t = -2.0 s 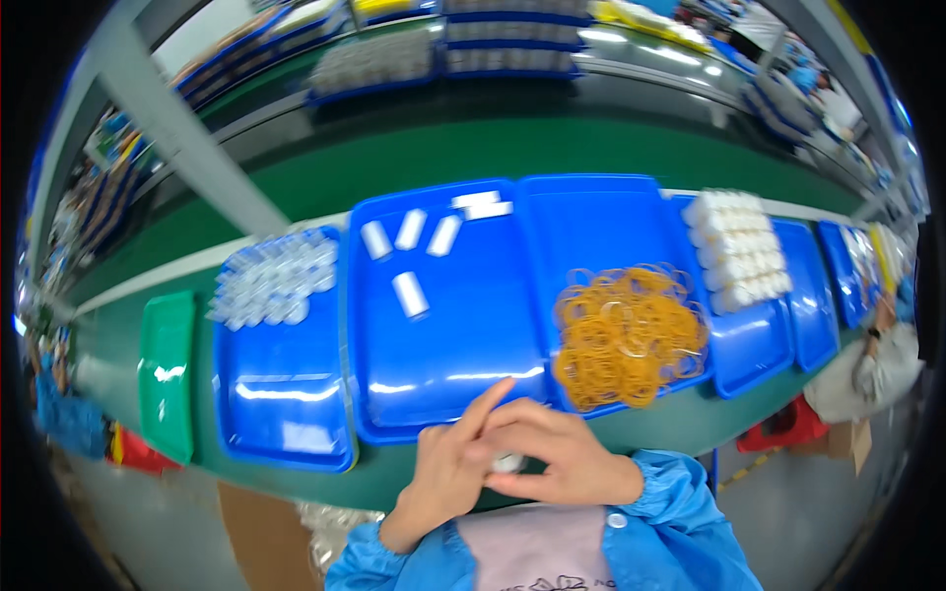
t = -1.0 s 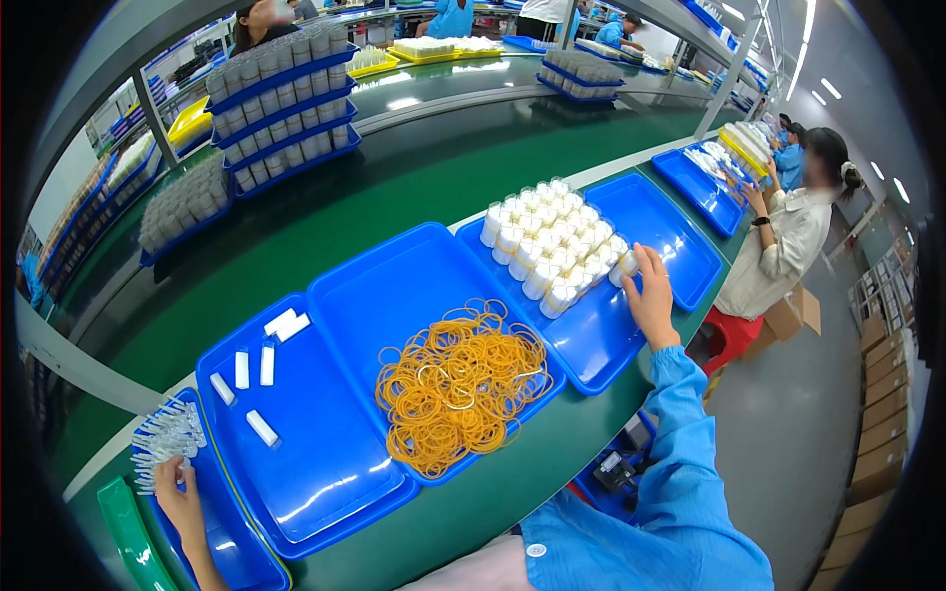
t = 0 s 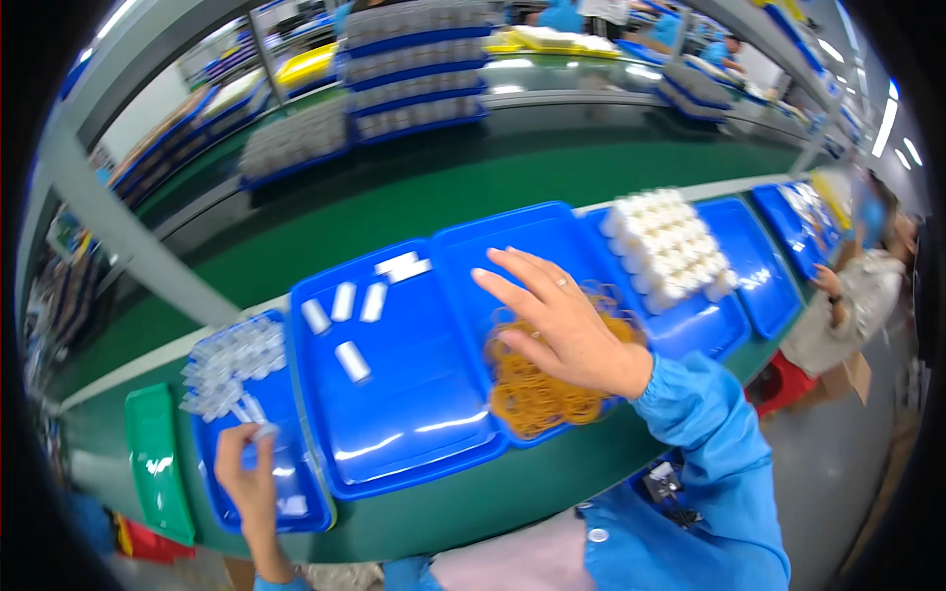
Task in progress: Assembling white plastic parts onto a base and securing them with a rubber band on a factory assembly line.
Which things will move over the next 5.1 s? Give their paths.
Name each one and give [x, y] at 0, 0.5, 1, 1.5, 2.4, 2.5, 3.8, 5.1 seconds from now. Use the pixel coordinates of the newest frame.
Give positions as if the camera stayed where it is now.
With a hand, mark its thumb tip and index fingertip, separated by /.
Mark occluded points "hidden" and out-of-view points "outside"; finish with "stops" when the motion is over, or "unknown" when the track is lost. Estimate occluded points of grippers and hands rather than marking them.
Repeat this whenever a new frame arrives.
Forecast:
round plastic base with pins: [259, 424] [303, 494] [327, 506] [391, 503] [401, 496] [400, 495] [387, 488] [369, 482]
white plastic wedge part: [396, 263] [396, 263] [395, 311] [395, 376] [398, 457] [396, 457] [396, 458] [373, 452]
white plastic wedge part: [374, 301] [376, 362] [369, 420] [369, 420] [369, 420] [369, 420] [378, 430] [355, 453]
white plastic wedge part: [352, 361] [352, 361] [352, 361] [352, 361] [352, 361] [352, 361] [352, 361] [344, 408]
left hand: [264, 440]/[255, 434] [312, 503]/[294, 497] [327, 510]/[309, 504] [391, 507]/[379, 493] [402, 500]/[387, 486] [402, 498]/[385, 484] [386, 489]/[380, 476] [367, 484]/[361, 470]
right hand: [513, 327]/[485, 270] [397, 360]/[371, 343] [413, 371]/[401, 366] [387, 356]/[375, 349] [392, 428]/[378, 418] [391, 440]/[377, 429] [371, 399]/[379, 410] [345, 404]/[330, 383]

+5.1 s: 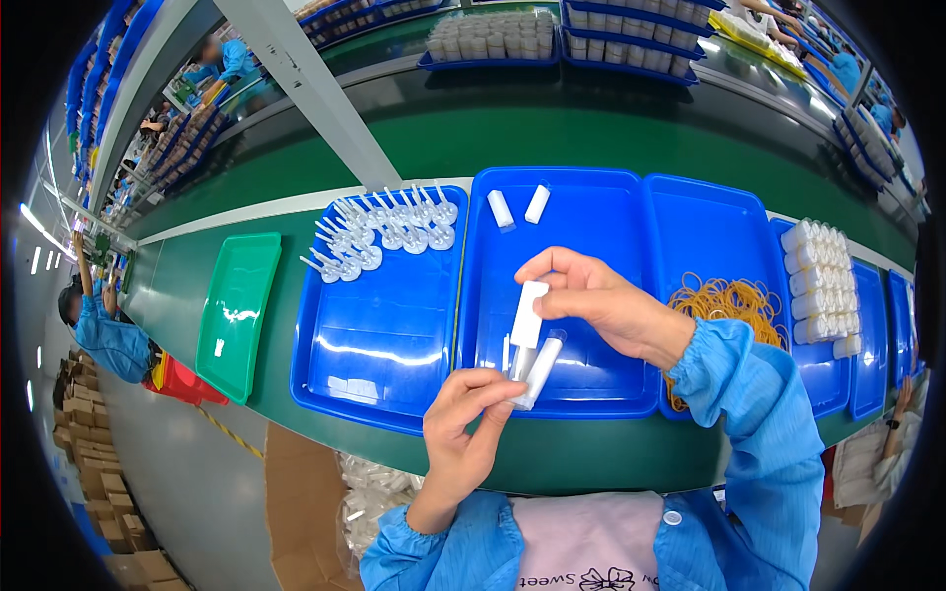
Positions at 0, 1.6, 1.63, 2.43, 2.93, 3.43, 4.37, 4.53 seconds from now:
round plastic base with pins: [517, 400] [556, 422] [558, 419] [573, 460] [539, 426] [579, 441] [569, 461] [596, 456]
white plastic wedge part: [541, 369] [582, 392] [582, 389] hidden hidden hidden hidden hidden
white plastic wedge part: [522, 365] [553, 380] [554, 379] hidden hidden hidden hidden hidden
white plastic wedge part: hidden [582, 332] [584, 336] [563, 426] hidden hidden hidden hidden
yellow rubber band: hidden hidden hidden hidden [659, 295] [651, 333] [627, 416] hidden
left hand: [512, 402]/[516, 384] [549, 424]/[566, 412] [549, 426]/[566, 413] [573, 452]/[604, 394] [591, 434]/[573, 372] [604, 446]/[594, 430] [600, 505]/[565, 387] [614, 475]/[577, 362]
right hand: [533, 308]/[517, 281] [593, 311]/[577, 295] [592, 319]/[578, 303] [685, 272]/[687, 266] [673, 293]/[670, 280] [617, 405]/[582, 360] [625, 460]/[589, 389] [601, 479]/[598, 430]

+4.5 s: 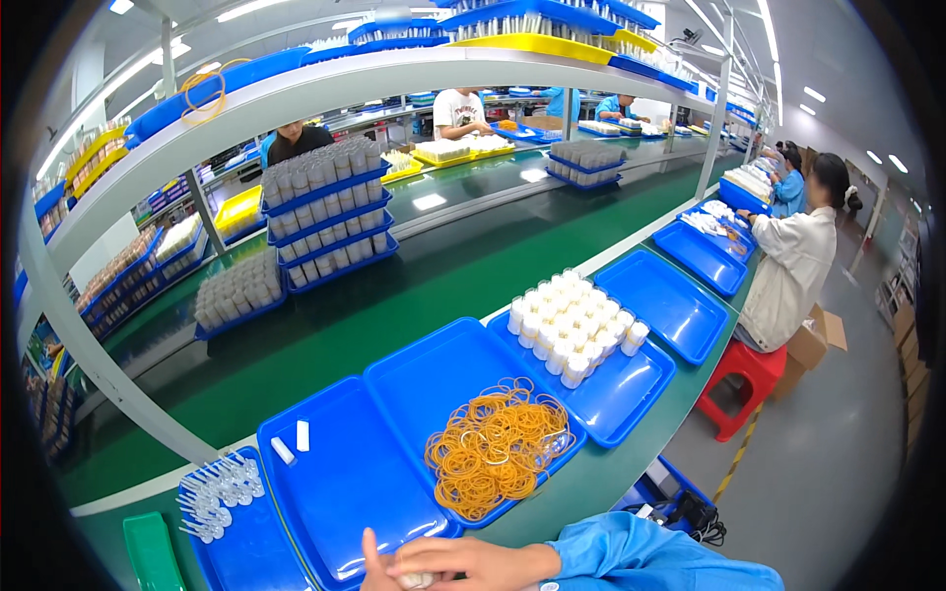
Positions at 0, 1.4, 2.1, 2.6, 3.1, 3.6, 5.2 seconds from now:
round plastic base with pins: [415, 582] [635, 337] hidden hidden hidden hidden [640, 344]
clear bag of white plastic parts: hidden hidden outside outside outside outside [226, 566]
left hand: [429, 587]/[370, 532] [314, 564]/[288, 557] unknown
right hand: outside/[396, 567] [623, 348]/[633, 326] [512, 453]/[499, 446] [423, 510]/[412, 504] [400, 577]/[390, 571] outside unknown

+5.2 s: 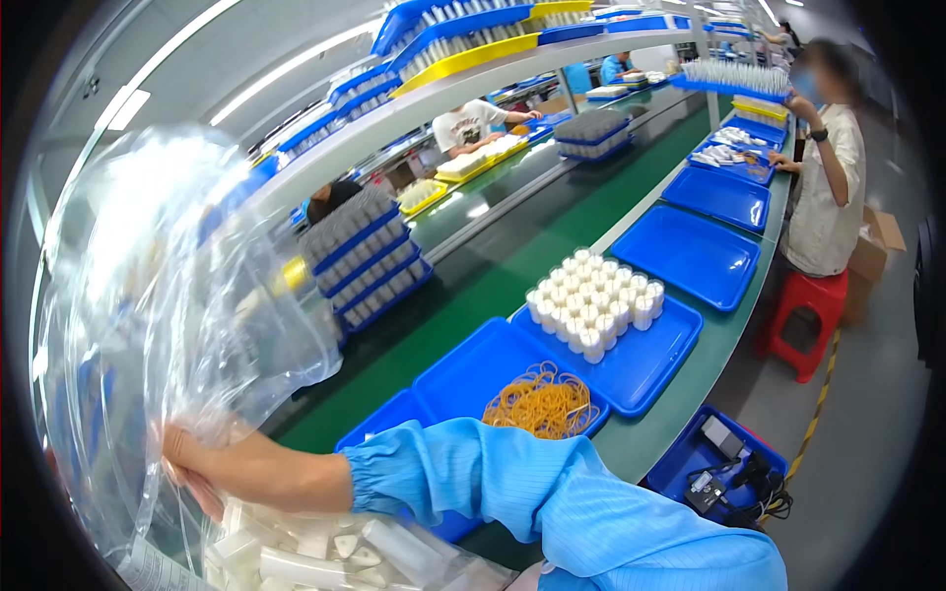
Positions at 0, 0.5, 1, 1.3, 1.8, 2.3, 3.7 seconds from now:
clear bag of white plastic parts: [281, 525] [402, 430] [430, 436] [491, 482] [500, 462] [494, 469] [470, 370]
right hand: [160, 419]/[189, 472] [396, 272]/[352, 291] [538, 350]/[505, 355] [570, 385]/[541, 387] [587, 399]/[561, 400] [575, 406]/[547, 406] [514, 444]/[490, 445]

